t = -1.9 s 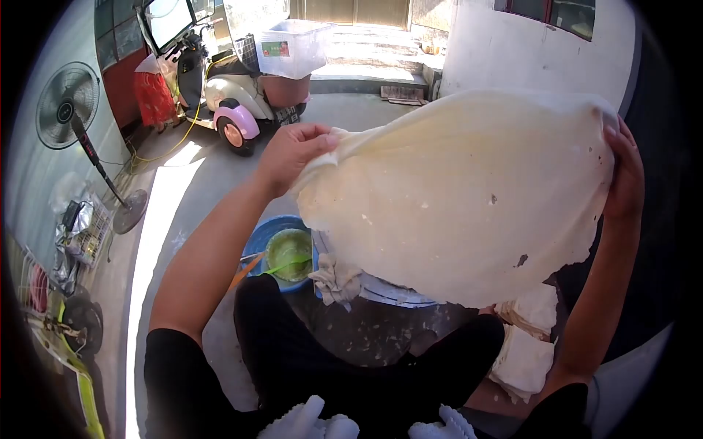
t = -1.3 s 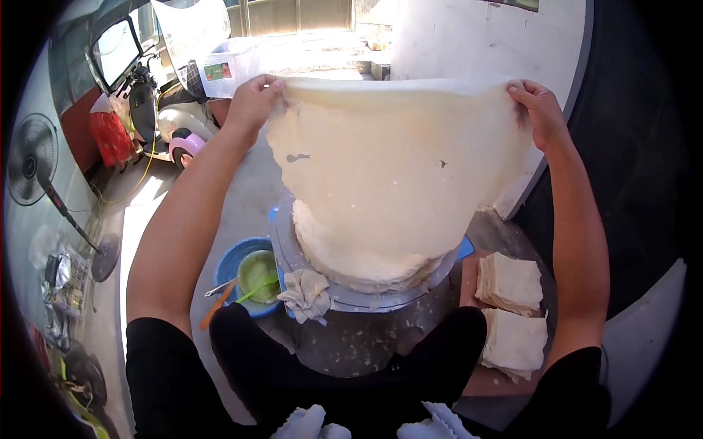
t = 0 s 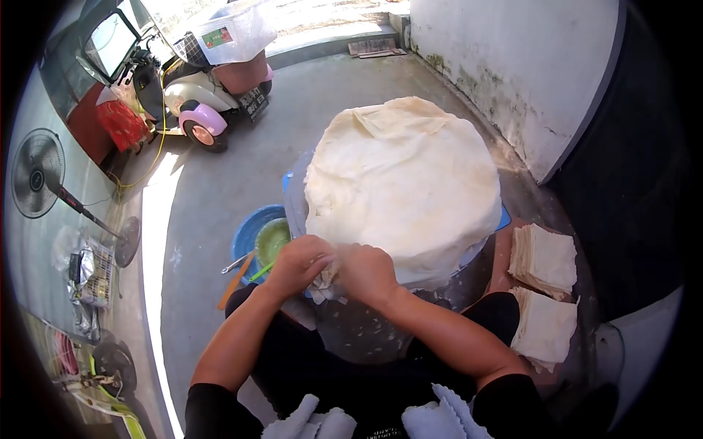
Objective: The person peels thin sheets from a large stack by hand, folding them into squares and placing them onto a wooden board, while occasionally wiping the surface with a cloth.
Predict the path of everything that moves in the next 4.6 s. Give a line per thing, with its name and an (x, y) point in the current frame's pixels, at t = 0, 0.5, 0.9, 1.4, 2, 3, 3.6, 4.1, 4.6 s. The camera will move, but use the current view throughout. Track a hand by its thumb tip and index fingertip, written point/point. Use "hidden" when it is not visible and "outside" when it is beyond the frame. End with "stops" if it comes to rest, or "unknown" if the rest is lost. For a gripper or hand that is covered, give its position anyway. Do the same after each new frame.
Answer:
thin pale pancake sheet: (400, 198) (400, 191) (437, 148) (406, 81) (390, 208) (379, 195) (369, 198) (375, 203) (364, 149)
left hand: (328, 263)/(331, 251) (319, 210)/(332, 187) (336, 110)/(332, 109) (283, 68)/(283, 55) (315, 286)/(325, 276) (315, 276)/(320, 273) (311, 276)/(314, 274) (306, 274)/(297, 269) (229, 132)/(235, 131)
right hand: (338, 266)/(348, 259) (377, 241)/(376, 241) (492, 77)/(486, 73) (558, 93)/(552, 83) (513, 239)/(506, 232) (460, 176)/(468, 179) (446, 161)/(451, 161) (461, 167)/(462, 164) (487, 83)/(482, 87)

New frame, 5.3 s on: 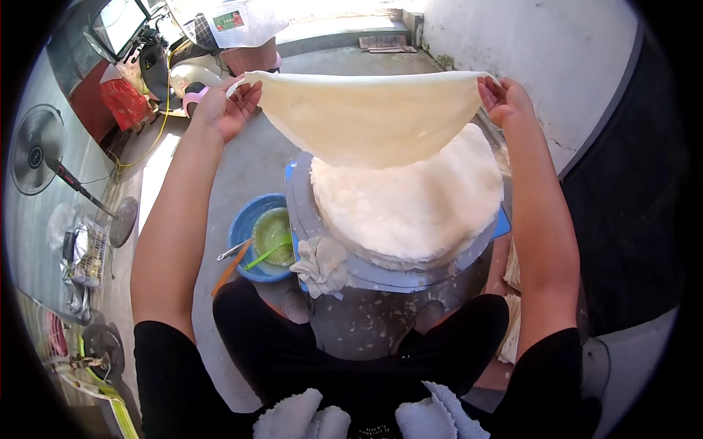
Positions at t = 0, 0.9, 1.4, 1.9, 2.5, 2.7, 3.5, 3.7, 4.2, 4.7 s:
thin pale pancake sheet: (371, 119) (408, 182) (396, 191) (410, 195) (401, 205) (399, 203) (381, 204) (378, 207) (367, 209) (388, 204)
left hand: (240, 76)/(246, 80) (475, 192)/(477, 173) (430, 198)/(430, 186) (392, 160)/(394, 152) (442, 241)/(445, 218) (441, 240)/(445, 220) (427, 259)/(423, 228) (414, 269)/(408, 239) (330, 245)/(338, 249) (348, 219)/(346, 220)
right hand: (499, 79)/(488, 79) (372, 293)/(370, 298) (493, 195)/(502, 201) (504, 201)/(507, 204) (502, 202)/(504, 204) (503, 195)/(505, 194) (418, 186)/(420, 173) (408, 200)/(411, 178) (392, 215)/(400, 182) (381, 262)/(379, 230)

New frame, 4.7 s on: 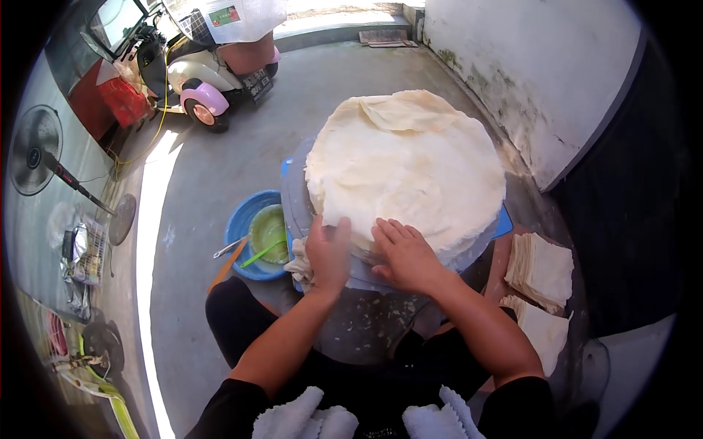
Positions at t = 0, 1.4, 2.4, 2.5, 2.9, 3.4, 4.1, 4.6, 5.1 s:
thin pale pancake sheet: (384, 203) (401, 202) (514, 245) (536, 280) (602, 328) (541, 338) (542, 339) (540, 339) (531, 335)
left hand: (342, 218)/(340, 219) (405, 220)/(385, 178) (447, 266)/(450, 260) (488, 283)/(487, 276) (573, 321)/(554, 340) (519, 321)/(520, 313) (525, 333)/(522, 309) (523, 324)/(528, 300) (513, 355)/(527, 325)
right hand: (377, 263)/(374, 230) (427, 200)/(446, 192) (532, 233)/(531, 211) (563, 272)/(563, 250) (612, 331)/(616, 321) (537, 358)/(534, 354) (560, 369)/(560, 369) (545, 368)/(551, 365) (536, 337)/(552, 323)

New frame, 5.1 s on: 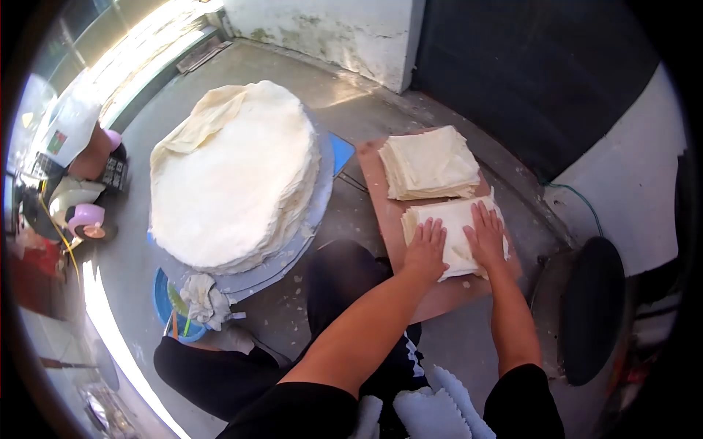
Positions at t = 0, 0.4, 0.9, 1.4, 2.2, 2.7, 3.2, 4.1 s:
thin pale pancake sheet: (456, 233) (434, 232) hidden hidden hidden hidden hidden hidden
thin pale pancake sheet: (231, 176) (231, 176) (231, 176) (230, 181) (202, 182) (198, 183) (200, 181) (229, 158)
left hand: (447, 265)/(442, 227) (458, 271)/(469, 232) (215, 255)/(211, 240) (202, 278)/(195, 258) (176, 267)/(161, 251) (171, 266)/(162, 251) (170, 257)/(169, 251) (171, 258)/(170, 251)
right hand: (466, 230)/(475, 206) (474, 216)/(478, 201) (230, 158)/(234, 157) (199, 111)/(196, 99) (165, 233)/(169, 223) (167, 233)/(174, 226) (169, 213)/(175, 213) (223, 112)/(226, 112)

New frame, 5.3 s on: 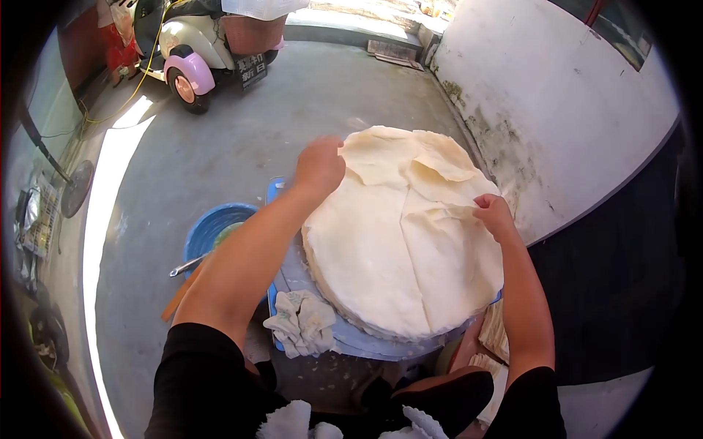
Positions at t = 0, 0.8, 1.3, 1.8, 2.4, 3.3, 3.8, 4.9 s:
thin pale pancake sheet: (445, 241) (441, 233) (474, 244) (495, 260) (607, 327) (604, 347) (549, 146) (431, 249)
left hand: (333, 160)/(335, 152) (406, 168)/(398, 164) (384, 139)/(383, 137) (448, 246)/(454, 228) (506, 379)/(530, 338) (497, 365)/(487, 353) outside (410, 196)/(417, 178)
right hand: (474, 213)/(474, 207) (431, 160)/(430, 162) (541, 221)/(537, 218) (574, 283)/(565, 270) unknown

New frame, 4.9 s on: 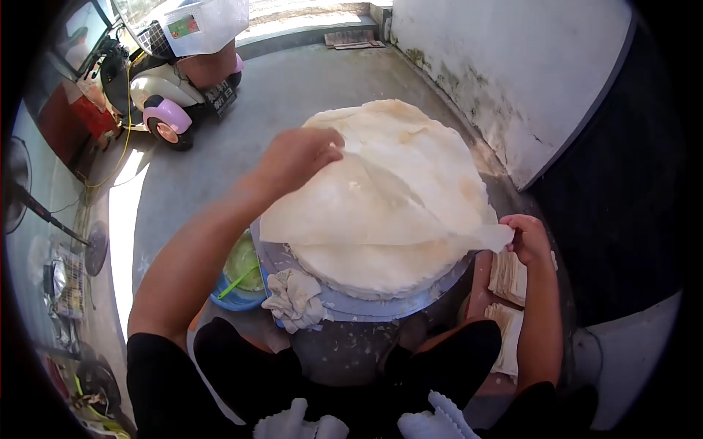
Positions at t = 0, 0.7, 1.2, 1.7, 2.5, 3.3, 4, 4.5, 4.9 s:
thin pale pancake sheet: (379, 203) (384, 200) (386, 200) (369, 203) (354, 202) (357, 208) (391, 199) (395, 205) (397, 205)
left hand: (332, 160)/(336, 143) (376, 251)/(378, 228) (436, 257)/(436, 240) (426, 265)/(436, 249) (392, 265)/(388, 243) (284, 218)/(281, 228) (408, 227)/(405, 224) (386, 201)/(375, 173) (389, 203)/(374, 170)
right hand: (511, 218)/(504, 224) (491, 220)/(492, 223) (493, 225)/(487, 226) (451, 184)/(448, 189) (402, 200)/(401, 190) (381, 221)/(396, 188) (417, 249)/(419, 242) (409, 237)/(410, 239) (417, 220)/(435, 212)

